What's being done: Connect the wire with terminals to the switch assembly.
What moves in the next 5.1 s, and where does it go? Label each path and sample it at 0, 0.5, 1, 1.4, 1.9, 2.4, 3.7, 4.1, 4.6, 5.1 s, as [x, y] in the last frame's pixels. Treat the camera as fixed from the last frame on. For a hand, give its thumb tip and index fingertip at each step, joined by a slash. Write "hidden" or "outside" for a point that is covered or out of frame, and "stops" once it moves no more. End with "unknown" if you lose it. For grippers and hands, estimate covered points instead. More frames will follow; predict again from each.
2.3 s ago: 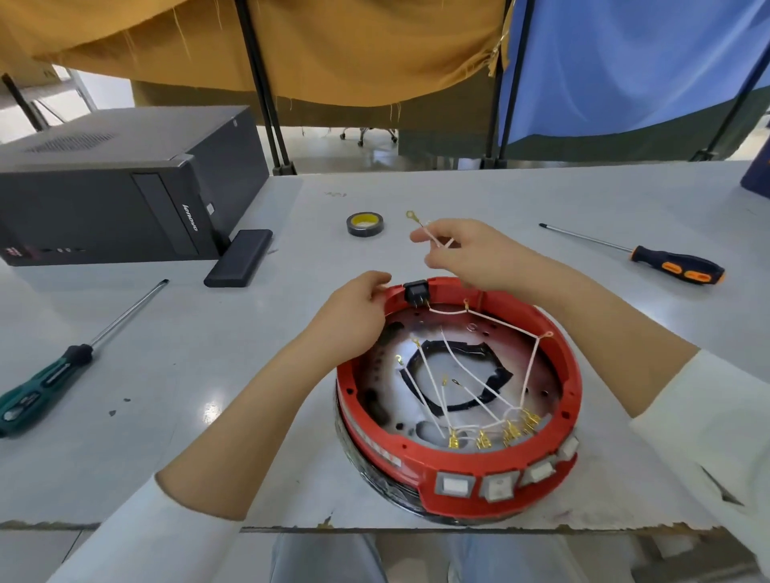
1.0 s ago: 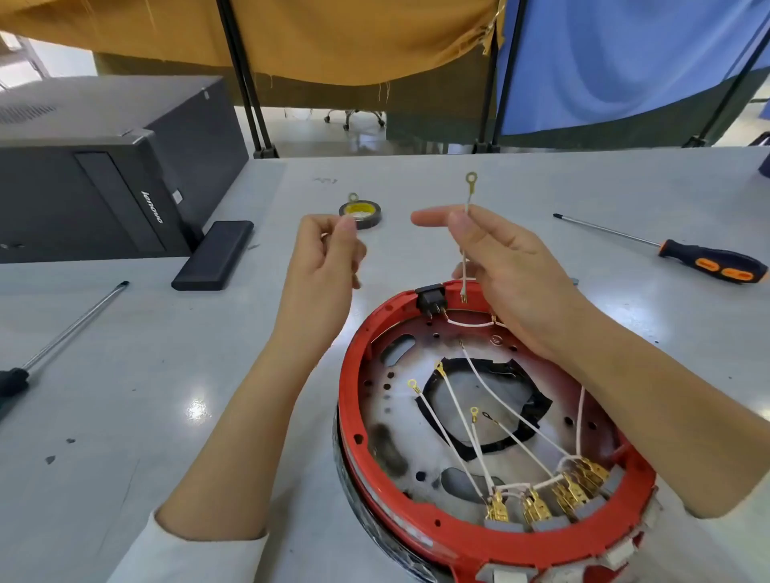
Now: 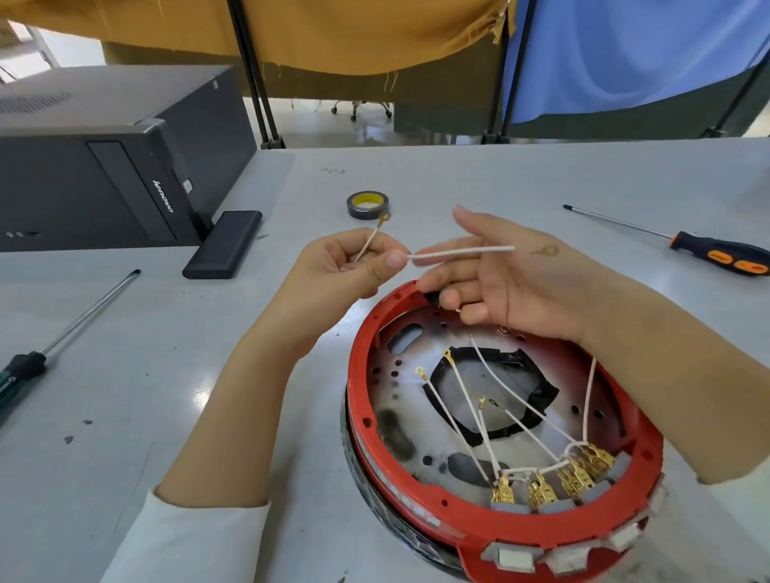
short white wire with brass terminals: [472, 251] [497, 316] [509, 331] [504, 343] [499, 354] [496, 356] [483, 362] [475, 356] [471, 349] [471, 349]
short white wire with brass terminals: [362, 251] [371, 261] [384, 266] [388, 271] [388, 273] [386, 273] [383, 274] [382, 275] [400, 270] [438, 252]
left hand: [408, 254]/[410, 262] [432, 275]/[432, 261] [437, 271]/[437, 273] [419, 279]/[432, 267] [420, 278]/[436, 265] [418, 278]/[432, 266] [422, 281]/[427, 284] [424, 278]/[429, 283] [422, 275]/[436, 284] [415, 253]/[417, 242]
right hand: [444, 221]/[409, 267] [429, 275]/[426, 289] [440, 280]/[449, 295] [462, 310]/[460, 314] [457, 308]/[453, 311] [453, 308]/[452, 310] [452, 296]/[447, 306] [454, 298]/[453, 305] [415, 257]/[412, 255] [476, 243]/[471, 250]

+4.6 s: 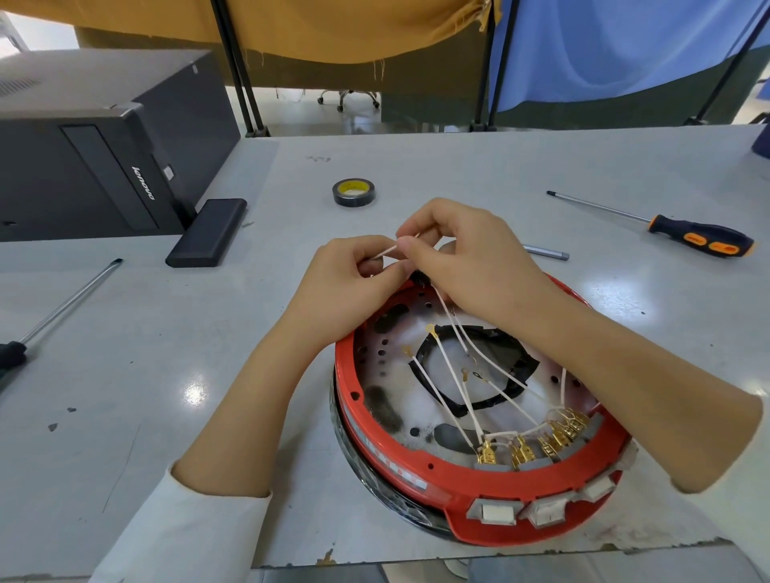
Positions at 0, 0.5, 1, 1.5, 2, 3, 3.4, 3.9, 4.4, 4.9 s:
short white wire with brass terminals: [385, 252] [422, 234] [416, 248] [428, 250] [456, 289] [445, 300] [443, 296] [442, 282] [457, 299] [434, 295]
left hand: [408, 258]/[421, 266] [399, 235]/[402, 225] [406, 241]/[405, 245] [409, 242]/[418, 240] [411, 257]/[420, 244] [401, 268]/[420, 245] [407, 268]/[424, 248] [423, 264]/[426, 268] [422, 267]/[429, 270] [391, 259]/[409, 230]
right hand: [399, 239]/[396, 236] [459, 224]/[454, 231] [424, 247]/[426, 256] [425, 248]/[425, 253] [433, 267]/[438, 274] [433, 288]/[433, 288] [426, 289]/[429, 292] [425, 273]/[433, 278] [416, 270]/[429, 281] [431, 293]/[440, 290]

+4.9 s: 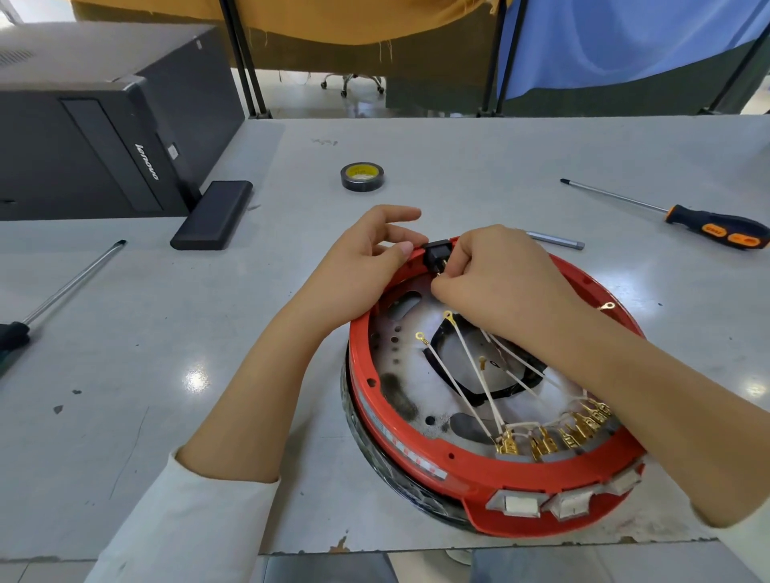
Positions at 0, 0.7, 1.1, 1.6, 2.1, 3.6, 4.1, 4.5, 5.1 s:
round red cooker base with metal plate: [496, 379] [500, 381] [500, 382] [500, 383] [501, 385] [499, 383] [494, 370] [460, 333] [452, 314]
short white wire with brass terminals: [449, 281] hidden hidden hidden [441, 280] hidden [487, 291] stops
left hand: [406, 243]/[425, 213] [407, 244]/[432, 227] [407, 243]/[434, 234] [406, 242]/[433, 240] [405, 245]/[426, 245] [403, 244]/[424, 247] [399, 244]/[417, 241] [346, 243]/[363, 232] [341, 262]/[344, 238]
right hand: [447, 279]/[455, 277] [448, 277]/[463, 285] [446, 281]/[465, 292] [447, 278]/[465, 291] [434, 269]/[443, 267] [439, 276]/[447, 276] [481, 248]/[493, 237] [548, 288]/[570, 264] [537, 266]/[554, 246]

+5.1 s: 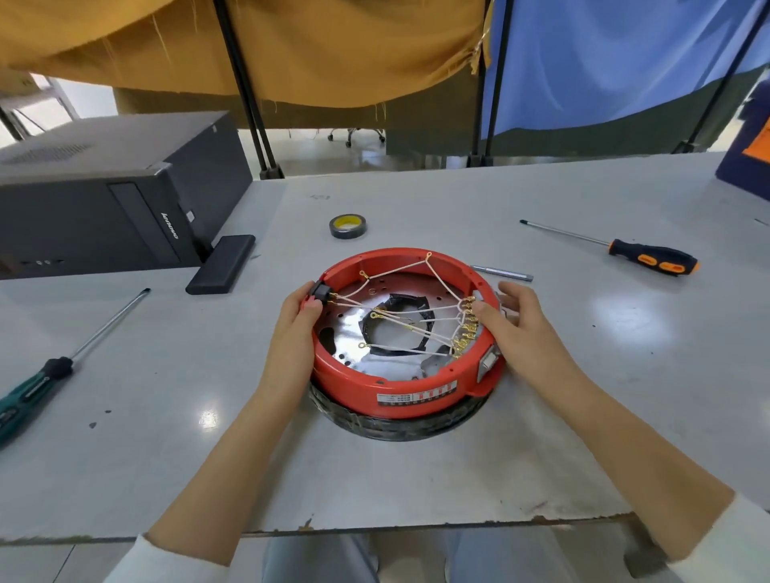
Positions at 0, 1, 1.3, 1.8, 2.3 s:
round red cooker base with metal plate: [404, 339] [380, 255] [405, 313] [406, 322] [411, 282]
left hand: [315, 300]/[320, 280] [245, 209]/[311, 234] [311, 292]/[302, 258] [324, 320]/[326, 291] [339, 279]/[338, 255]
right hand: [472, 298]/[492, 280] [481, 279]/[502, 265] [520, 276]/[532, 254] [493, 302]/[492, 266] [491, 270]/[497, 238]

